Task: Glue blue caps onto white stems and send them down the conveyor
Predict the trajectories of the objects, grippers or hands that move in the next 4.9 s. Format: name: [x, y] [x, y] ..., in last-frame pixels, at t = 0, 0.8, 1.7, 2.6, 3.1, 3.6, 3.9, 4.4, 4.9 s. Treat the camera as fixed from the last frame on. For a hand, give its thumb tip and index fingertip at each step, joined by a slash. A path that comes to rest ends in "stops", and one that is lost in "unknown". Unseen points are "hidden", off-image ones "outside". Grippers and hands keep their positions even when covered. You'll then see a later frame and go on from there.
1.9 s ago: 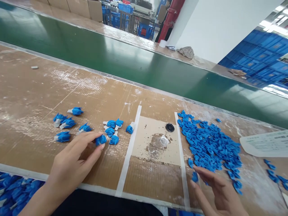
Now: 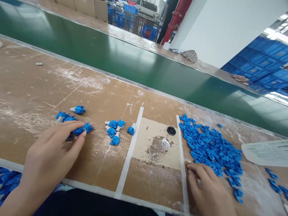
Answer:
blue piece with white stem: [78, 131] [70, 127] stops
blue piece with white stem: [115, 140] hidden [155, 172] [128, 161] [106, 150] [85, 141] [74, 135] stops
blue piece with white stem: [111, 132] [111, 132] [111, 132] [111, 132] [111, 132] [110, 137] [111, 143] [111, 142] [144, 169]
blue cap: hidden [193, 175] [170, 168] hidden hidden hidden hidden hidden hidden
blue cap: hidden hidden hidden hidden hidden hidden [186, 162] [187, 162] [166, 147]
left hand: [84, 133]/[84, 125] [106, 147]/[127, 146] [155, 165]/[153, 148] [134, 165]/[133, 152] [92, 132]/[97, 125] [106, 138]/[112, 134] [110, 144]/[117, 137] [112, 144]/[117, 138] [146, 169]/[147, 159]
right hand: [192, 170]/[188, 166] [193, 180]/[192, 170] [173, 174]/[171, 158] [188, 161]/[188, 155] [189, 154]/[190, 155] [198, 179]/[183, 166] [194, 172]/[183, 165] [190, 170]/[186, 166] [168, 151]/[166, 141]

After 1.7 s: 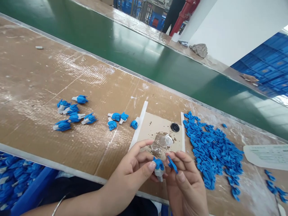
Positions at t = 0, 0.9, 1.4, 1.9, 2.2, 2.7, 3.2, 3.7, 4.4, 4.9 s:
blue piece with white stem: [158, 167] [130, 154] [108, 142] [87, 131] [75, 125] stops
blue piece with white stem: [112, 125] [112, 125] [112, 125] [112, 129] [113, 135] [113, 134] [146, 163] [160, 164] [122, 145] [91, 118]
blue cap: hidden hidden hidden hidden [187, 158] [188, 158] [169, 142] [173, 164] hidden hidden
blue cap: hidden hidden hidden hidden hidden hidden hidden hidden [197, 160] [188, 157]
left hand: [158, 160]/[156, 143] [136, 158]/[136, 146] [93, 122]/[99, 116] [108, 129]/[115, 126] [112, 136]/[120, 130] [114, 136]/[120, 131] [149, 163]/[149, 153] [164, 162]/[157, 145] [128, 150]/[128, 137] [99, 117]/[102, 110]
right hand: [177, 170]/[174, 154] [190, 158]/[190, 152] [190, 151]/[190, 151] [198, 175]/[183, 162] [194, 169]/[184, 161] [191, 167]/[187, 162] [170, 147]/[170, 137] [177, 169]/[178, 153] [195, 164]/[194, 158] [191, 165]/[184, 158]

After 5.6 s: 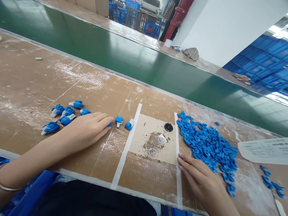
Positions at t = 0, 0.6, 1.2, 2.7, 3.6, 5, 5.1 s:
blue piece with white stem: [123, 139] [139, 161] [148, 164] [92, 116] stops
blue piece with white stem: [119, 121] [119, 121] [119, 121] [119, 123] [147, 158] [137, 169] [138, 173]
blue cap: [171, 150] [160, 143] [152, 164] hidden hidden hidden hidden
blue cap: hidden hidden hidden [189, 165] [162, 157] hidden hidden
right hand: [184, 168]/[178, 161] [161, 148]/[160, 137] [151, 172]/[157, 154] [196, 172]/[197, 166] [164, 164]/[171, 155] [191, 169]/[192, 161] [190, 168]/[190, 161]

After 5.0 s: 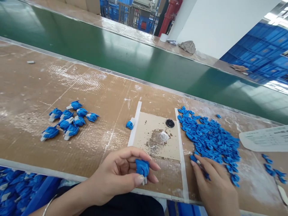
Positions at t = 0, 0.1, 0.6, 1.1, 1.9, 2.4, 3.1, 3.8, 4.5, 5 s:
blue piece with white stem: [142, 169] [144, 173] [145, 171] [143, 165] [142, 166] [113, 147] [107, 146] stops
blue piece with white stem: [130, 124] [130, 124] [130, 124] [130, 124] [130, 124] [130, 124] [132, 131] [135, 141] [140, 150] [95, 119]
blue cap: [194, 158] [193, 158] [194, 162] [189, 165] [150, 171] [165, 139] [174, 153] [152, 150] hidden hidden
left hand: [146, 181]/[153, 163] [146, 185]/[155, 165] [148, 180]/[156, 164] [145, 173]/[153, 160] [142, 168]/[148, 157] [124, 141]/[127, 131] [120, 136]/[122, 137] [140, 141]/[143, 133] [147, 150]/[146, 143] [95, 122]/[102, 116]
right hand: [195, 163]/[195, 156] [195, 163]/[193, 156] [192, 162]/[191, 160] [189, 173]/[184, 163] [153, 176]/[149, 168] [167, 144]/[173, 130] [177, 155]/[177, 143] [155, 156]/[163, 144] [140, 162]/[151, 149] [117, 159]/[115, 152]

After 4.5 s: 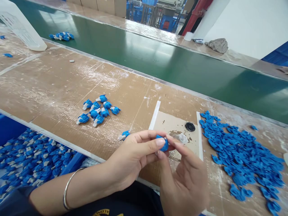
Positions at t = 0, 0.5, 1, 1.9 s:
blue piece with white stem: [124, 136] [124, 136] [125, 137] [141, 149]
blue piece with white stem: [162, 143] [118, 110] [116, 115] [116, 115]
left hand: [170, 143]/[168, 137] [118, 113]/[124, 108] [124, 136]/[131, 136] [143, 151]/[145, 144]
right hand: [159, 154]/[174, 142] [137, 148]/[135, 141] [128, 142]/[126, 138] [147, 158]/[148, 153]

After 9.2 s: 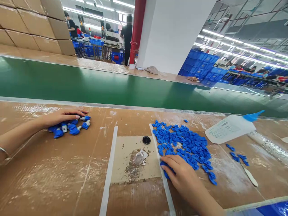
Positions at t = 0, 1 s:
bunch of blue pieces with white stems: [70, 125] [80, 164]
left hand: [81, 118]/[85, 118] [102, 153]/[111, 145]

